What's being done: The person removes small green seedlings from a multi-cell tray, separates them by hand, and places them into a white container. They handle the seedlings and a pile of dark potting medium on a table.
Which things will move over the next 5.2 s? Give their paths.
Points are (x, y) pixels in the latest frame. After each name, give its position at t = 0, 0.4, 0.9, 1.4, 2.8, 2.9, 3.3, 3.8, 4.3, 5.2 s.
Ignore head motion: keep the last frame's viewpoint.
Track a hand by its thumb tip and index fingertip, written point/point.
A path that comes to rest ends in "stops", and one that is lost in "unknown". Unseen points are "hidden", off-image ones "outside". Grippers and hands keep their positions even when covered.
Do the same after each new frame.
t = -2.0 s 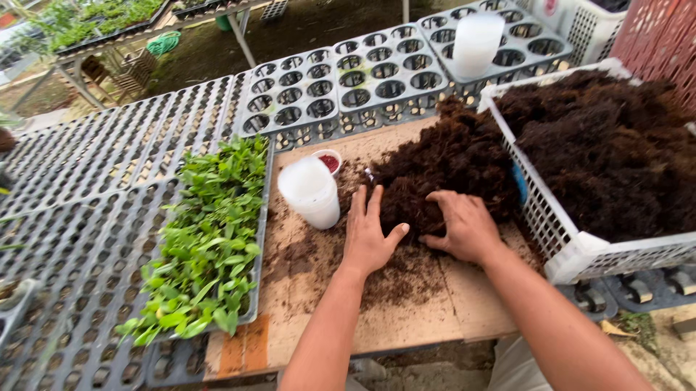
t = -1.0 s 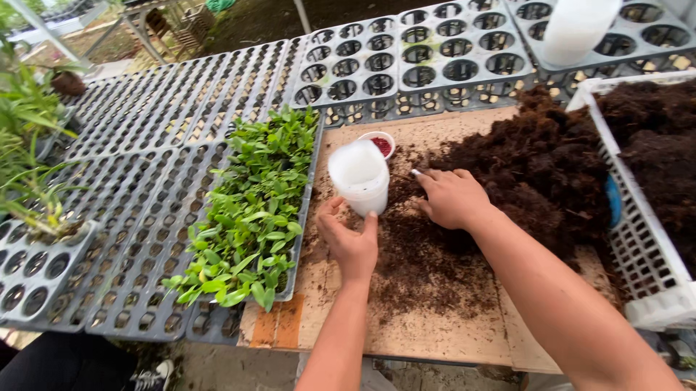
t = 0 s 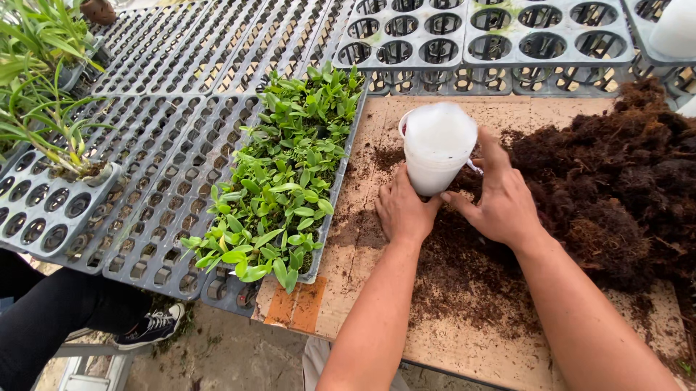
multi-cell tray of green seedlings: (289, 174) (289, 174) (289, 174) (276, 169) (295, 171) (299, 172) (320, 190) (328, 197) stops
left hand: (442, 197)/(405, 168) (434, 228)/(402, 188) (292, 248)/(283, 234) (320, 245)/(296, 228) (364, 241)/(334, 215) (370, 241)/(342, 216) (413, 271)/(379, 239) (375, 246)/(373, 255) (372, 252)/(364, 278) (448, 275)/(425, 254)
right hand: (450, 196)/(484, 129) (447, 189)/(477, 123) (330, 226)/(328, 196) (312, 206)/(328, 193) (343, 200)/(347, 187) (350, 200)/(354, 186) (379, 218)/(382, 204) (379, 227)/(388, 211) (374, 226)/(384, 210) (463, 284)/(455, 254)

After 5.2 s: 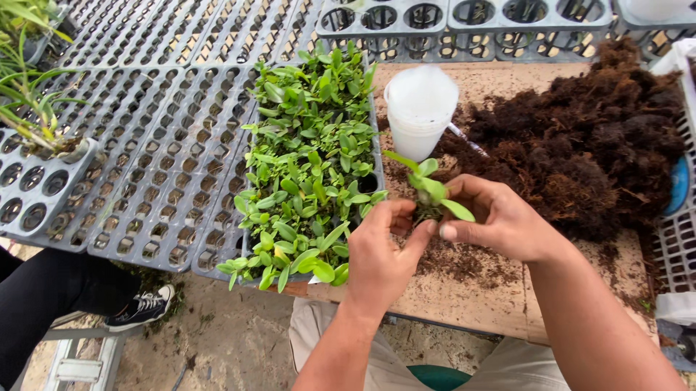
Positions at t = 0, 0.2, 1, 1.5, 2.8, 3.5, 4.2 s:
small seedling with exposed pale roots: (426, 191) (456, 197) (447, 202) stops
small seedling with dark root plug: hidden hidden (380, 250) (378, 253) (438, 215) (427, 205) (429, 202)
left hand: (431, 223)/(409, 206) (452, 225)/(441, 209) (398, 299)/(392, 288) (355, 278)/(354, 272) (355, 272)/(350, 268) (352, 276)/(352, 271) (337, 278)/(324, 283)
right hand: (445, 234)/(438, 208) (456, 239)/(457, 213) (413, 265)/(412, 245) (380, 270)/(395, 250) (431, 227)/(435, 213) (435, 223)/(429, 211) (351, 279)/(356, 244)

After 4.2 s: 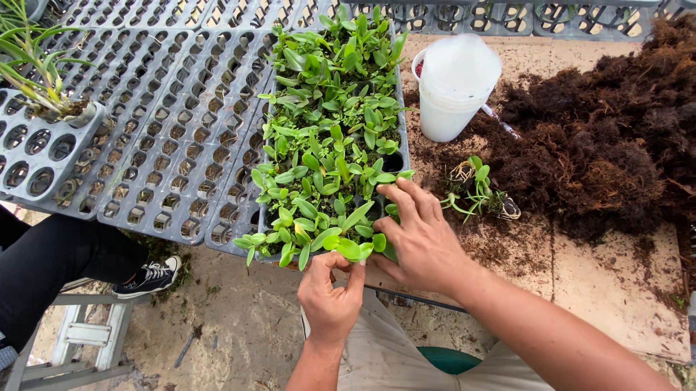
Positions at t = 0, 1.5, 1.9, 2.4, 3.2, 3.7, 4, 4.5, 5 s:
seedling with broad oval leaves: (368, 239) (371, 236) (378, 230) (445, 210) (488, 230) (487, 249) (486, 256) (516, 265) (492, 180)
tiny seedling with short rounded leaves: hidden hidden hidden hidden (439, 218) (434, 220) (439, 224) (430, 213) (419, 222)
left hand: (358, 259)/(346, 265) (365, 277)/(361, 287) (368, 281)/(361, 285) (378, 274)/(369, 276) (447, 244)/(428, 220) (440, 238)/(426, 221) (444, 242)/(430, 225) (439, 232)/(418, 213) (429, 240)/(407, 218)
right hand: (372, 261)/(380, 226) (369, 254)/(385, 228) (364, 247)/(386, 229) (437, 226)/(440, 221) (481, 245)/(473, 236) (478, 264)/(472, 260) (477, 272)/(469, 269) (511, 278)/(501, 268) (505, 202)/(494, 168)

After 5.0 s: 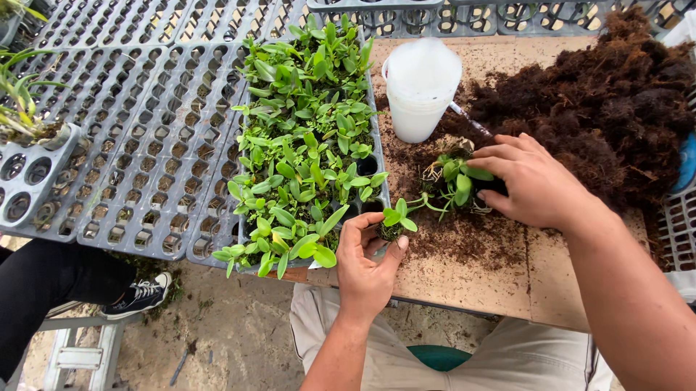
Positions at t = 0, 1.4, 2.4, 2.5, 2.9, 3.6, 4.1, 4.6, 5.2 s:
tiny seedling with short rounded leaves: (396, 222) (372, 237) stops
larger seedling with long bright leaves: (319, 242) (319, 242) (317, 241) (318, 239) (317, 235) (337, 220) (359, 192) (414, 168) (439, 167)
left hand: (404, 238)/(383, 219) (323, 270)/(317, 262) (321, 263)/(314, 258) (320, 263)/(318, 259) (319, 264)/(317, 260) (324, 259)/(323, 253) (329, 247)/(339, 246) (317, 256)/(322, 249) (331, 266)/(328, 240)
right hand: (479, 197)/(467, 164) (380, 250)/(362, 203) (322, 259)/(336, 237) (321, 263)/(337, 237) (321, 257)/(339, 233) (336, 240)/(347, 221) (353, 207)/(361, 197) (402, 180)/(406, 164) (429, 180)/(436, 162)

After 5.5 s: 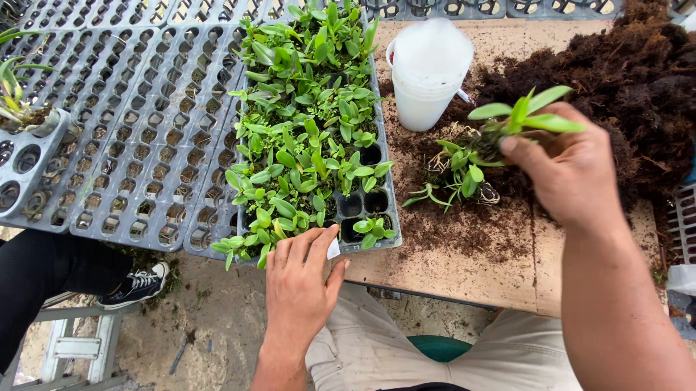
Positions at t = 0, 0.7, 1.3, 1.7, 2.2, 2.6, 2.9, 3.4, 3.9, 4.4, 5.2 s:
small seedling with exposed pale roots: (482, 190) (482, 190) (482, 190) (482, 190) (482, 190) (482, 190) (482, 190) (482, 190) (482, 190) (471, 177) (550, 100)
small seedling with dark root plug: (434, 180) (434, 180) (434, 180) (434, 180) (434, 180) (434, 180) (434, 180) (434, 180) (434, 180) (434, 180) (456, 142)
seedling with broad oval leaves: (465, 163) (465, 163) (465, 163) (466, 150) (485, 108) (500, 90) (536, 45) (466, 13) (454, 30) (468, 22) (468, 22)
larger seedling with long bright leaves: (511, 125) (488, 134) (483, 133) (483, 131) (550, 82) (607, 75) (615, 49) (485, 16) (474, 33) (487, 30) (487, 30)
left hand: (344, 261)/(335, 228) (483, 255)/(481, 224) (464, 203)/(450, 170) (471, 172)/(435, 135) (525, 115)/(512, 85) (515, 104)/(508, 81) (538, 79)/(532, 57) (468, 39)/(443, 17) (465, 40)/(441, 17) (488, 67)/(481, 47) (466, 137)/(467, 98)
right hand: (504, 142)/(510, 129) (500, 157)/(501, 133) (495, 154)/(470, 125) (493, 150)/(471, 128) (527, 102)/(522, 85) (570, 91)/(571, 77) (538, 91)/(568, 65) (459, 43)/(477, 37) (465, 54)/(483, 40) (494, 167)/(494, 145) (596, 117)/(582, 85)

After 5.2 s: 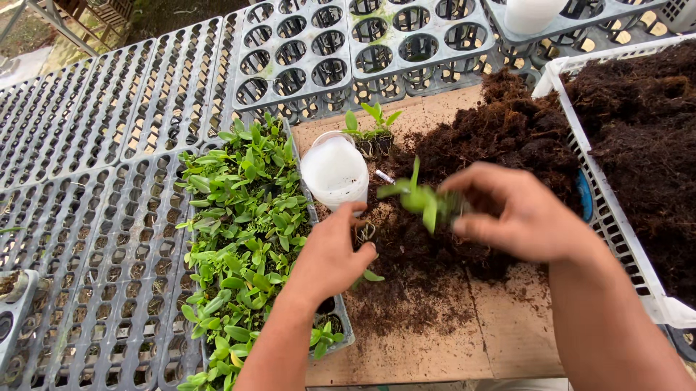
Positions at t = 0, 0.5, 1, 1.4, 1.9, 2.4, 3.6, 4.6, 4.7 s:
stack of translucent white plastic pots: (336, 176) (336, 176) (336, 176) (336, 176) (337, 167) (325, 166) (324, 172) stops
small seedling with exposed pale roots: (427, 202) (405, 118) hidden hidden hidden (404, 128) stops
small seedling with dark root plug: (365, 250) (347, 172) (372, 110) (381, 96) (374, 120) (383, 127) stops
left hand: (369, 248)/(365, 208) (331, 171)/(323, 159) (387, 133)/(355, 134) (368, 163)/(335, 132) (346, 187)/(329, 150) (341, 195)/(314, 148) (275, 325)/(253, 319) (293, 348)/(258, 319) (292, 352)/(255, 319)
right hand: (454, 226)/(441, 195) (401, 131)/(423, 121) (384, 133)/(383, 115) (373, 118)/(388, 103) (373, 136)/(378, 118) (368, 187)/(335, 151) (286, 308)/(287, 291) (281, 308)/(269, 286) (282, 305)/(272, 284)

